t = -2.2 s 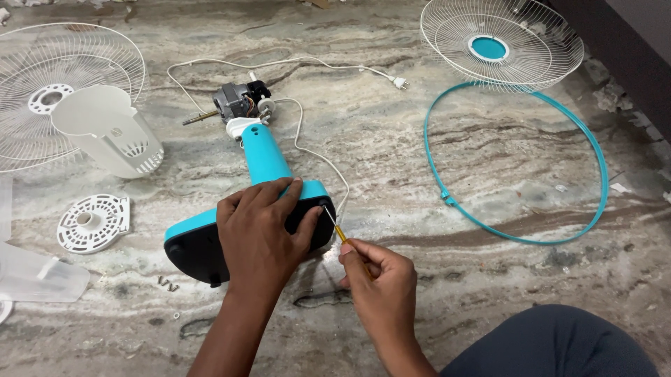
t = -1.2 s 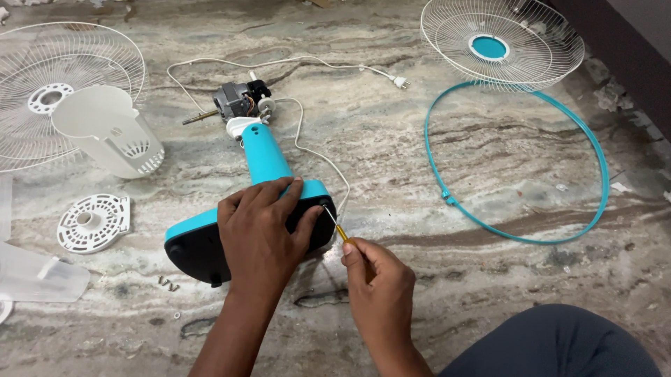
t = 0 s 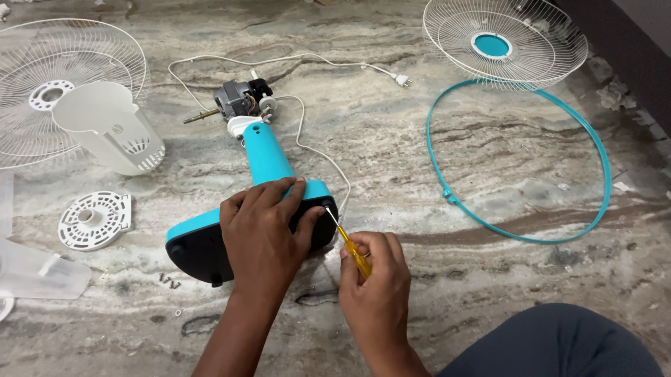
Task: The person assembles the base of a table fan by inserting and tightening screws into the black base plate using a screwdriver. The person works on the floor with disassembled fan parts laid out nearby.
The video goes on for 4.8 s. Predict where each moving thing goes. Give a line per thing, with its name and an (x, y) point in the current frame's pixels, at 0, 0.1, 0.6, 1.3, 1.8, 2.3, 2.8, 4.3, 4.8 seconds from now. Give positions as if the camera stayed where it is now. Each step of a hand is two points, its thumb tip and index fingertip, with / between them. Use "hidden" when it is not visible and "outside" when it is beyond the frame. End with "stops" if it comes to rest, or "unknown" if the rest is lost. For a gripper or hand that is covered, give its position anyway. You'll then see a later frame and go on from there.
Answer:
right hand: (345, 249)/(354, 237) (344, 252)/(353, 238) (341, 253)/(349, 235) (345, 244)/(344, 252) (345, 253)/(354, 239) (345, 243)/(341, 244) (342, 253)/(350, 235) (339, 240)/(334, 259) (346, 258)/(353, 245)

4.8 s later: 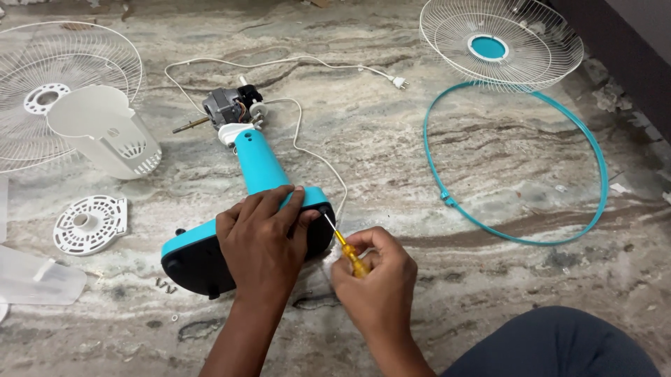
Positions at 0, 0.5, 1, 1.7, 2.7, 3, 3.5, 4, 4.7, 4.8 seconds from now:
yellow-handled screwdriver: (346, 246) (343, 245) (344, 249) (336, 238) (339, 247) (346, 247) (337, 236) (342, 249) (338, 239) (345, 250)
right hand: (344, 259)/(351, 247) (336, 240)/(344, 236) (338, 251)/(349, 245) (340, 242)/(336, 247) (343, 242)/(331, 249) (342, 249)/(347, 235) (343, 244)/(339, 243) (338, 257)/(344, 246) (349, 233)/(343, 237) (344, 255)/(349, 248)

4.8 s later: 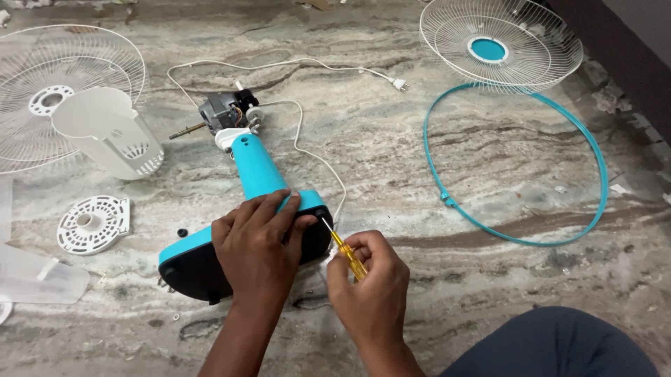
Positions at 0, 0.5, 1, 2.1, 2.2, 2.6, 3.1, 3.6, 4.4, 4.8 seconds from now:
yellow-handled screwdriver: (345, 249) (337, 246) (339, 253) (340, 250) (341, 249) (338, 248) (330, 238) (357, 242) (367, 234) (350, 250)
left hand: (310, 216)/(294, 198) (310, 215)/(294, 198) (308, 217)/(292, 199) (309, 216)/(293, 198) (309, 216)/(293, 199) (310, 215)/(296, 198) (309, 215)/(293, 197) (314, 214)/(292, 201) (319, 230)/(289, 196) (222, 227)/(208, 220)
right hand: (344, 254)/(349, 247) (334, 250)/(335, 252) (329, 255)/(337, 249) (329, 263)/(339, 244) (336, 255)/(343, 238) (329, 249)/(333, 237) (329, 248)/(324, 255) (341, 244)/(339, 246) (353, 244)/(351, 243) (332, 259)/(334, 258)

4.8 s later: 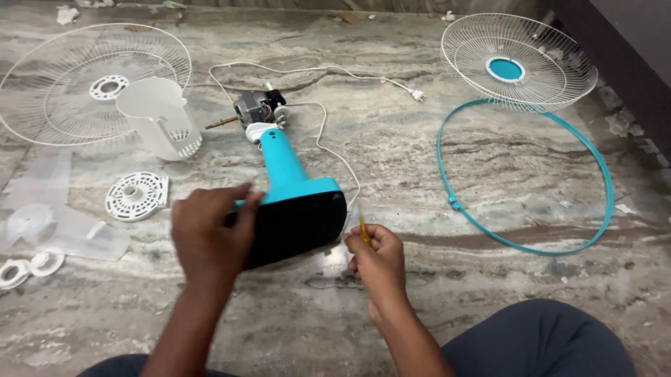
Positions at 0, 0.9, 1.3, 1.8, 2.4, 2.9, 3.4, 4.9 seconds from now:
yellow-handled screwdriver: (364, 230) (333, 246) (373, 236) (324, 270) (315, 276) (314, 270) (315, 269) (313, 258)
small metal screw: hidden hidden hidden hidden hidden (299, 281) (297, 284) (291, 269)
left hand: (260, 196)/(249, 189) (198, 260)/(195, 254) (211, 271)/(203, 269) (197, 274)/(192, 267) (205, 277)/(200, 270) (196, 270)/(193, 268) (252, 310)/(242, 307) (286, 272)/(286, 277)
right hand: (347, 236)/(350, 236) (324, 257)/(326, 260) (357, 240)/(357, 244) (333, 281)/(325, 274) (322, 286)/(325, 283) (302, 283)/(303, 287) (299, 280)/(301, 287) (292, 272)/(294, 267)

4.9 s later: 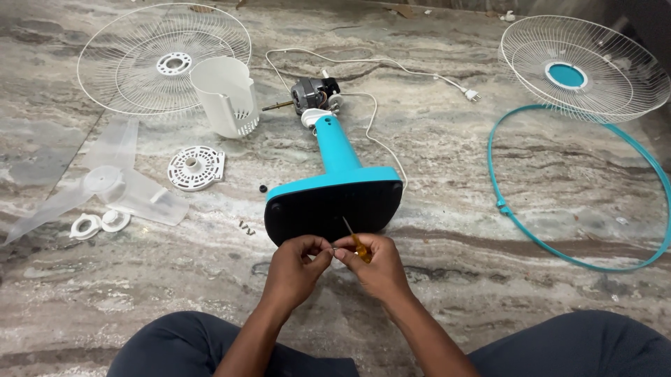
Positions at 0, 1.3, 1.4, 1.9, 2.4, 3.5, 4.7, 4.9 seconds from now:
yellow-handled screwdriver: (356, 241) (355, 240) (355, 239) (351, 239) (350, 242) (386, 238) (385, 235) (388, 231)
small black rubber foot: (263, 188) (263, 188) (263, 188) (263, 188) (268, 178) (331, 247) (356, 243) (358, 243)
small metal washer: (331, 249) (331, 253) (330, 253) (328, 254) (328, 257) (354, 254) (362, 246) (364, 245)
small metal screw: (334, 249) (332, 253) (331, 253) (328, 252) (327, 256) (353, 249) (361, 245) (362, 244)
left hand: (330, 251)/(329, 256) (329, 246)/(332, 257) (329, 248)/(331, 255) (245, 196)/(244, 192) (270, 181)/(265, 173) (328, 246)/(333, 241) (354, 243)/(357, 238) (353, 243)/(357, 230)
right hand: (336, 252)/(337, 248) (331, 254)/(333, 253) (332, 253)/(334, 252) (330, 256)/(332, 253) (329, 258)/(331, 257) (358, 256)/(359, 254) (364, 248)/(365, 243) (368, 243)/(362, 240)

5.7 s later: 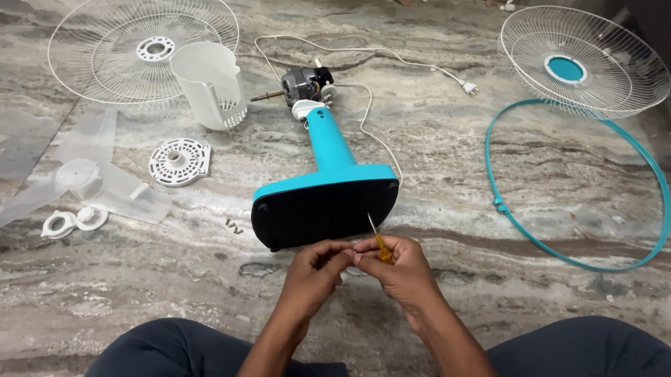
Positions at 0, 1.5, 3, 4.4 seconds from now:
yellow-handled screwdriver: (380, 240) (379, 242) (365, 245) (364, 240)
left hand: (347, 251)/(354, 251) (344, 255)/(344, 251) (341, 258)/(343, 259) (342, 258)/(337, 237)
right hand: (355, 255)/(354, 249) (357, 260)/(357, 252) (346, 259)/(345, 260) (346, 251)/(345, 260)

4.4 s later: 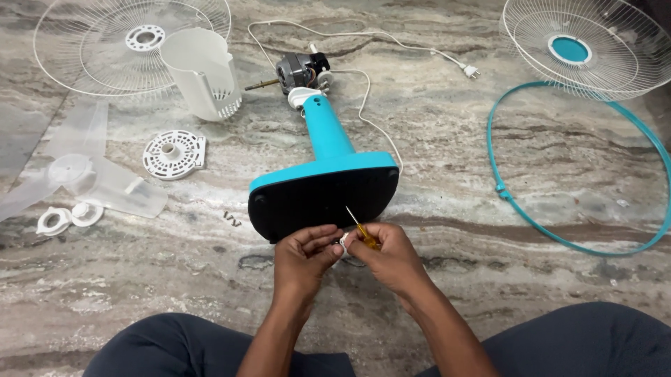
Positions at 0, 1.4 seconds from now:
right hand: (344, 240)/(344, 250) (346, 247)/(354, 240)

